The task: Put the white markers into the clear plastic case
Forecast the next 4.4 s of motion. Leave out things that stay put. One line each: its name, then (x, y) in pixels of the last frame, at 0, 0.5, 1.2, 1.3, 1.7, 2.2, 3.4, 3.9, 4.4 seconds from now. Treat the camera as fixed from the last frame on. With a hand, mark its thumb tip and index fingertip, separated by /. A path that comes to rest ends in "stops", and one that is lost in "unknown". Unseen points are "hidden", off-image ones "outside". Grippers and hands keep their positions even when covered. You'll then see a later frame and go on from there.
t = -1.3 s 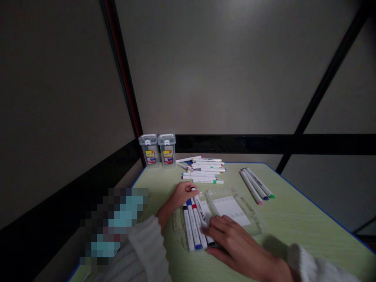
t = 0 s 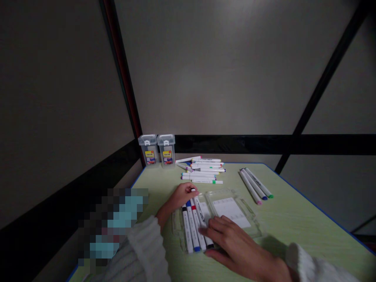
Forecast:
white marker with black end: (201, 219) (202, 218) (202, 219) (202, 219) (202, 218) (202, 217) (201, 213) (201, 210) (212, 197)
left hand: (200, 194)/(198, 192) (201, 193)/(198, 192) (200, 193)/(198, 193) (200, 193)/(198, 193) (200, 193)/(199, 193) (197, 190)/(197, 190) (193, 185)/(193, 189) (194, 184)/(194, 188) (193, 182)/(194, 186)
right hand: (207, 253)/(201, 239) (207, 253)/(198, 236) (207, 253)/(199, 237) (207, 253)/(199, 237) (207, 253)/(198, 236) (206, 253)/(199, 239) (208, 242)/(199, 233) (210, 242)/(200, 228) (215, 223)/(208, 215)

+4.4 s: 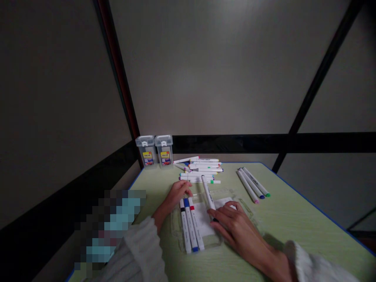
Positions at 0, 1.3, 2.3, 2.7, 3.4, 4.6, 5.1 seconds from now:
white marker with black end: (209, 197) (229, 185) (243, 184) stops
left hand: (190, 182)/(192, 187) (194, 187)/(192, 190) (192, 188)/(191, 190) (193, 188)/(192, 189) (191, 183)/(191, 181) (195, 187)/(196, 185) (196, 191)/(199, 189)
right hand: (212, 223)/(206, 215) (231, 201)/(224, 196) (249, 197)/(242, 195) (255, 201)/(243, 198) (232, 208)/(226, 209) (217, 225)/(215, 233) (217, 226)/(214, 232)

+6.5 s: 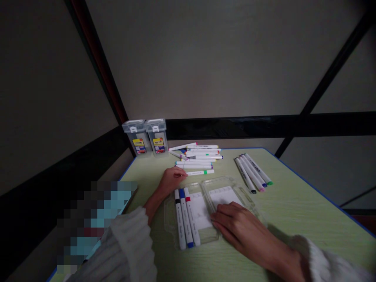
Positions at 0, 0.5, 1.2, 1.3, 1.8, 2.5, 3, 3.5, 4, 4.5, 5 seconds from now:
white marker with green band: (197, 173) (198, 169) (228, 187) (228, 187) (220, 184) (203, 203) (198, 203) (200, 205) (197, 212) stops
left hand: (186, 177)/(188, 177) (187, 176)/(185, 174) (211, 193)/(210, 192) (212, 194)/(210, 192) (221, 209)/(211, 201) (194, 176)/(189, 174) (191, 177)/(187, 179) (192, 180)/(190, 182) (188, 182)/(190, 186) (189, 185)/(191, 188) (190, 186)/(191, 188)
right hand: (214, 222)/(211, 227) (216, 221)/(209, 220) (218, 218)/(210, 188) (218, 217)/(210, 188) (216, 215)/(206, 191) (212, 234)/(198, 220) (215, 236)/(202, 225) (212, 240)/(201, 229) (204, 242)/(197, 231) (202, 244)/(195, 231) (202, 245)/(196, 233)

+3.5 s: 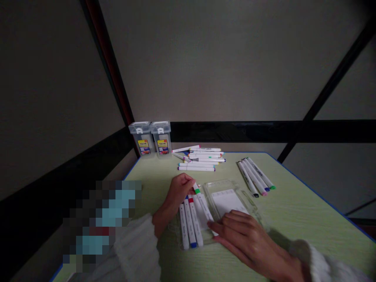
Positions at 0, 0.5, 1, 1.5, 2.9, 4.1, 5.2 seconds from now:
white marker with green band: (204, 206) (202, 213) (201, 214) stops
left hand: (196, 181)/(194, 184) (192, 183)/(193, 188) (193, 187)/(194, 189) (193, 188)/(195, 190) (194, 191)/(194, 191) (194, 192)/(194, 190) (189, 187)/(188, 184)
right hand: (217, 240)/(205, 229) (209, 242)/(201, 231) (206, 244)/(199, 231) (206, 245)/(200, 233) (209, 249)/(203, 237) (209, 248)/(204, 241) (209, 247)/(204, 243)

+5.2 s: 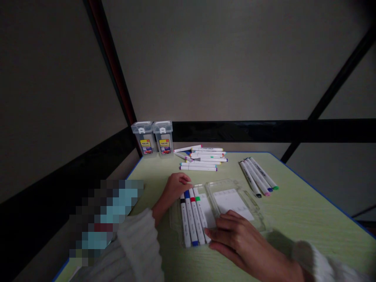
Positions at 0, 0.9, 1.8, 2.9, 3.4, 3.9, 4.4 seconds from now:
white marker with purple ends: (199, 168) (198, 172) (198, 173) (202, 178) (206, 192) stops
left hand: (190, 186)/(190, 183) (181, 179)/(184, 169) (184, 175)/(186, 176) (181, 168)/(183, 175) (186, 171)/(188, 178) (186, 172)/(189, 178) (187, 171)/(185, 177)
right hand: (210, 246)/(205, 242) (210, 244)/(205, 243) (211, 245)/(204, 241) (221, 221)/(212, 215) (229, 220)/(212, 210) (231, 222)/(210, 214) (229, 224)/(208, 213)

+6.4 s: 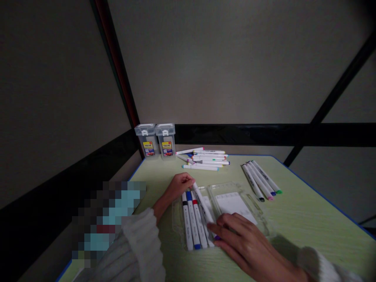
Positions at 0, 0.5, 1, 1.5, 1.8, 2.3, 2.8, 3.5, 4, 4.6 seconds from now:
left hand: (195, 181)/(193, 184) (196, 183)/(194, 186) (199, 189)/(199, 186) (200, 191)/(199, 186) (201, 190)/(200, 186) (203, 188)/(202, 186) stops
right hand: (217, 242)/(208, 232) (216, 248)/(205, 234) (216, 252)/(205, 230) (217, 253)/(205, 226) (217, 251)/(206, 226) (216, 249)/(207, 230) (217, 246)/(207, 227) (215, 244)/(208, 227) (215, 245)/(208, 226) (216, 248)/(210, 225)

